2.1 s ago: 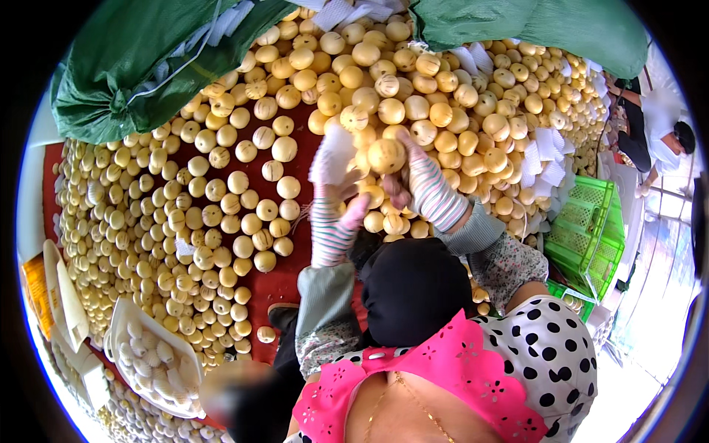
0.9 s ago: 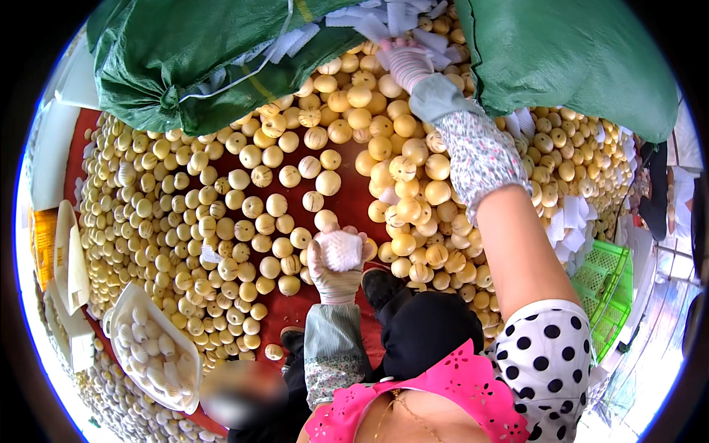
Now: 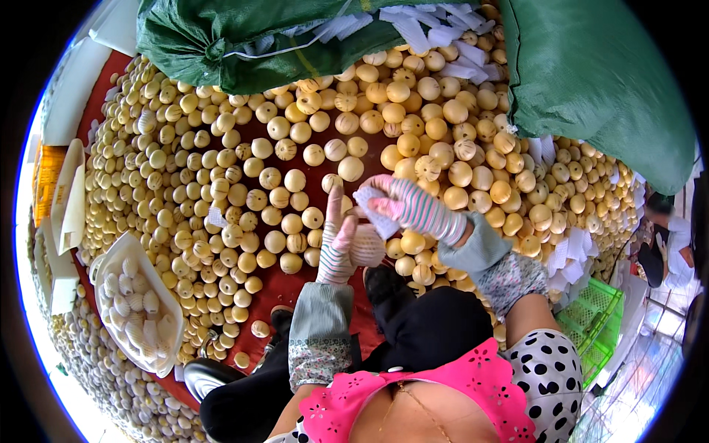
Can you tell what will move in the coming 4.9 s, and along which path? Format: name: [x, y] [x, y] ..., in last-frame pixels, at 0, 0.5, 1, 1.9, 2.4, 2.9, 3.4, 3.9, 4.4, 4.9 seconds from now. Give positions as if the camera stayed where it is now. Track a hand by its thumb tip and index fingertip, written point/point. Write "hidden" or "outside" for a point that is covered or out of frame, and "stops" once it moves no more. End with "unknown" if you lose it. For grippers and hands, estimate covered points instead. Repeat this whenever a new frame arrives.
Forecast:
round yellow fruit: [367, 246] [372, 255] [388, 277] [371, 261] [372, 253] [343, 250] [343, 246] [374, 203] [369, 228] [436, 300]
white foam net sleeve: [367, 246] [372, 256] [388, 278] [372, 263] [372, 254] [343, 251] [344, 247] [375, 203] [369, 229] [436, 301]
white foam net sleeve: [377, 210] [385, 237] [409, 242] [372, 202] [361, 208] [339, 208] [338, 204] [357, 173] [358, 187] [456, 264]
round yellow fruit: hidden hidden [376, 106] [358, 220] [357, 211] [338, 211] [336, 207] [356, 175] [357, 187] [458, 264]
white foam net sleeve: hidden hidden hidden hidden [456, 69] [445, 59] [346, 145] [337, 139] [350, 141] [500, 260]
left hand: [353, 221]/[346, 189] [369, 224]/[375, 212] [379, 244]/[407, 235] [329, 231]/[382, 222] [340, 215]/[351, 198] [308, 220]/[342, 199] [303, 217]/[337, 188] [339, 173]/[349, 159] [344, 180]/[351, 167] [448, 254]/[454, 244]
right hand: [371, 201]/[364, 185] [381, 217]/[384, 213] [371, 125]/[366, 114] [376, 211]/[365, 200] [355, 222]/[365, 211] [434, 55]/[454, 36] [370, 149]/[360, 130] [363, 144]/[359, 124] [375, 166]/[377, 137] [497, 275]/[503, 267]

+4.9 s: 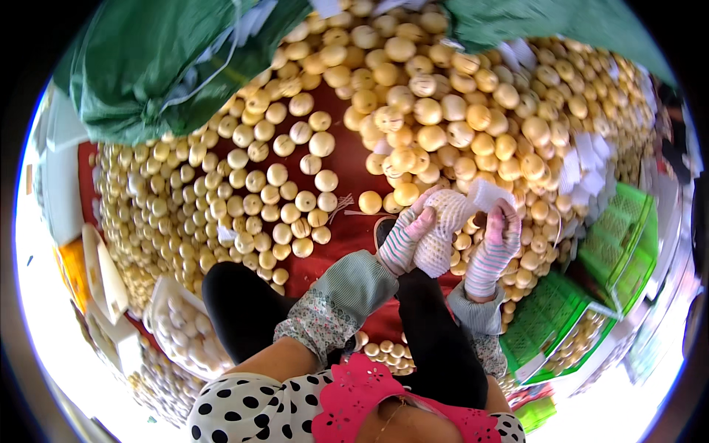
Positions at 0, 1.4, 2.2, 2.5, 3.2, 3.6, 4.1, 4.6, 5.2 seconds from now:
round yellow fruit: [433, 254] [290, 391] outside outside outside [412, 436] hidden hidden hidden
white foam net sleeve: [433, 255] [290, 391] outside outside outside [412, 436] hidden hidden hidden
white foam net sleeve: [446, 210] [308, 381] outside outside outside [419, 436] hidden hidden hidden
round yellow fruit: [446, 212] [307, 382] outside outside outside [419, 436] hidden hidden hidden
white foam net sleeve: [490, 197] outside outside outside outside outside outside outside outside
left hand: [427, 207]/[441, 189] [267, 382]/[327, 375] outside outside outside/[445, 431] outside/[473, 438] outside [391, 442]/[402, 432] [381, 425]/[389, 414]
right hand: [496, 211]/[502, 200] outside outside/[420, 424] outside outside [419, 434]/[422, 436] [409, 417]/[412, 419] outside [403, 425]/[400, 414]

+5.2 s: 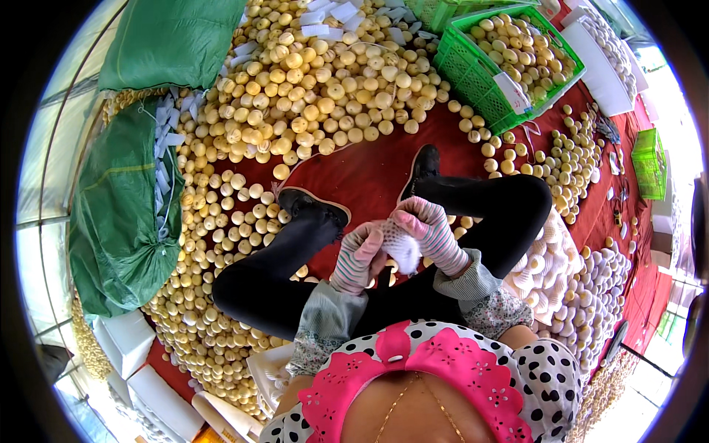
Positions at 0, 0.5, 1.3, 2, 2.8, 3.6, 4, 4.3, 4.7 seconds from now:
white foam net sleeve: [399, 246] [353, 211] [328, 194] [341, 191] [335, 189] [344, 196] [337, 186] [359, 181] [360, 188]
round yellow fruit: [385, 127] [335, 137] [340, 135] [327, 200] [320, 167] [331, 185] [322, 174] [343, 167] [348, 177]
white foam net sleeve: hidden hidden hidden [304, 38] [315, 24] [294, 130] [282, 124] [311, 120] [310, 140]
round yellow fruit: hidden hidden hidden hidden hidden hidden hidden [282, 52] [323, 62]
left hand: [374, 234]/[393, 229] [349, 209]/[357, 207] [333, 195]/[336, 195] [310, 203]/[340, 186] [319, 184]/[333, 177] [334, 175]/[340, 170] [329, 165]/[348, 157] [353, 160]/[361, 155] [345, 174]/[350, 172]
right hand: [399, 215]/[394, 217] [341, 137]/[345, 127] [355, 134]/[343, 122] [355, 184]/[348, 186] [320, 35]/[319, 23] [336, 152]/[333, 153] [310, 133]/[317, 131] [281, 63]/[286, 48] [319, 56]/[326, 49]

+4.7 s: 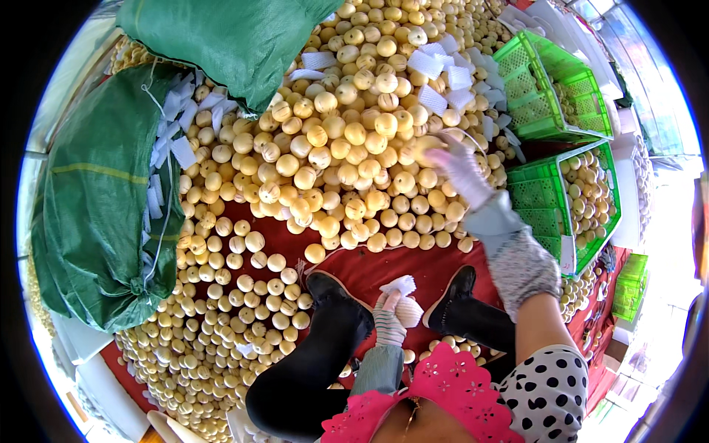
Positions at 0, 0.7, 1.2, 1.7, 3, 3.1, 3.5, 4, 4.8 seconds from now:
white foam net sleeve: [408, 312] [429, 307] [426, 307] [414, 300] [447, 362] [448, 379] [444, 420] [453, 402] [533, 414]
round yellow fruit: [408, 312] [429, 307] [426, 307] [414, 300] [447, 362] [448, 379] [444, 420] [453, 402] [533, 414]
white foam net sleeve: [398, 286] [412, 285] [406, 287] [390, 283] [464, 371] [477, 396] outside [528, 419] [550, 422]
round yellow fruit: hidden [302, 120] [353, 108] hidden hidden hidden hidden hidden hidden
round yellow fruit: hidden hidden hidden [446, 213] [452, 325] [456, 345] [459, 388] [474, 377] [538, 410]
left hand: [396, 292]/[399, 287] [419, 286]/[422, 282] [411, 289]/[414, 285] [404, 282]/[406, 276] [463, 343]/[454, 313] [463, 363]/[457, 328] [458, 407]/[467, 378] [460, 376]/[474, 363] [546, 403]/[555, 388]
right hand: [430, 144]/[435, 131] [312, 131]/[304, 125] [350, 122]/[350, 105] [454, 213]/[453, 203] [478, 312]/[457, 316] [482, 330]/[473, 330] [479, 377]/[469, 365] [472, 392]/[482, 384] [542, 413]/[540, 413]

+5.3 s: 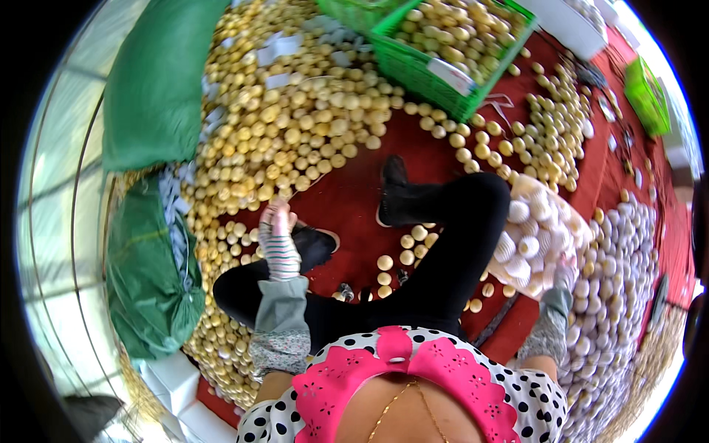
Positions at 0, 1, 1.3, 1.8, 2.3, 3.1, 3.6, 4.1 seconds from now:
white foam net sleeve: [277, 81] [279, 85] [279, 87] [281, 86] [282, 83] [303, 178] [292, 181] [282, 178]
round yellow fruit: hidden hidden hidden hidden hidden hidden [278, 117] [287, 189]
left hand: [279, 208]/[281, 201] [279, 191]/[287, 189] [284, 184]/[293, 184] [286, 186]/[293, 186] [290, 182]/[297, 180] [292, 185]/[301, 186] [290, 188]/[295, 186] [280, 194]/[288, 185]
right hand: [569, 254]/[579, 255] [285, 84]/[282, 77] [285, 88]/[279, 79] [287, 93]/[282, 86] [291, 83]/[286, 75] [312, 176]/[312, 175] [277, 125]/[278, 113] [303, 157]/[304, 159]

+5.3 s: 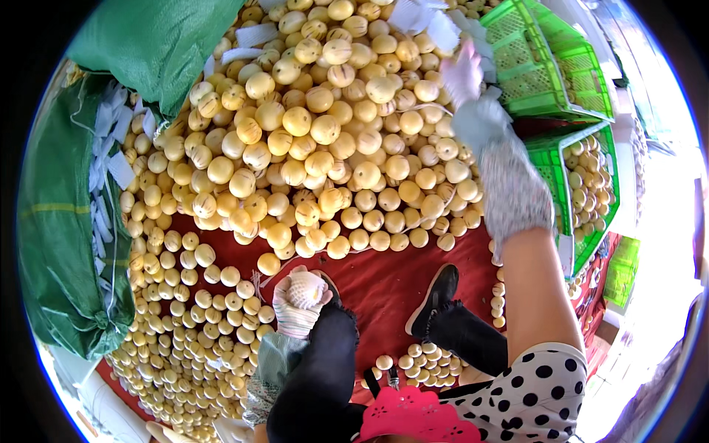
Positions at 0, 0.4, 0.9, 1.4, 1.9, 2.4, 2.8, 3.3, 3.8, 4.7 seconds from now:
white foam net sleeve: [302, 289] [320, 295] [338, 320] [325, 308] [368, 351] outside outside outside outside [524, 390]
round yellow fruit: [302, 290] [319, 296] [338, 319] [325, 307] [368, 350] outside outside outside outside [524, 390]
white foam net sleeve: [443, 32] [401, 109] [370, 286] [341, 259] [363, 255] [453, 419] [465, 407] [461, 396] [517, 400] [527, 378]
round yellow fruit: hidden hidden [326, 132] [329, 147] [363, 356] outside outside outside outside [532, 389]
left hand: [286, 278]/[301, 268] [309, 280]/[315, 274] [339, 295]/[356, 284] [310, 281]/[341, 272] [348, 334]/[362, 281] outside outside/[491, 431] outside/[484, 409] outside/[536, 433] [445, 417]/[443, 395]
right hand: [443, 60]/[467, 43] [397, 101]/[406, 80] [357, 257]/[354, 261] [328, 162]/[339, 124] [409, 352]/[383, 324] outside outside outside/[494, 442] outside/[537, 413] [518, 387]/[530, 388]

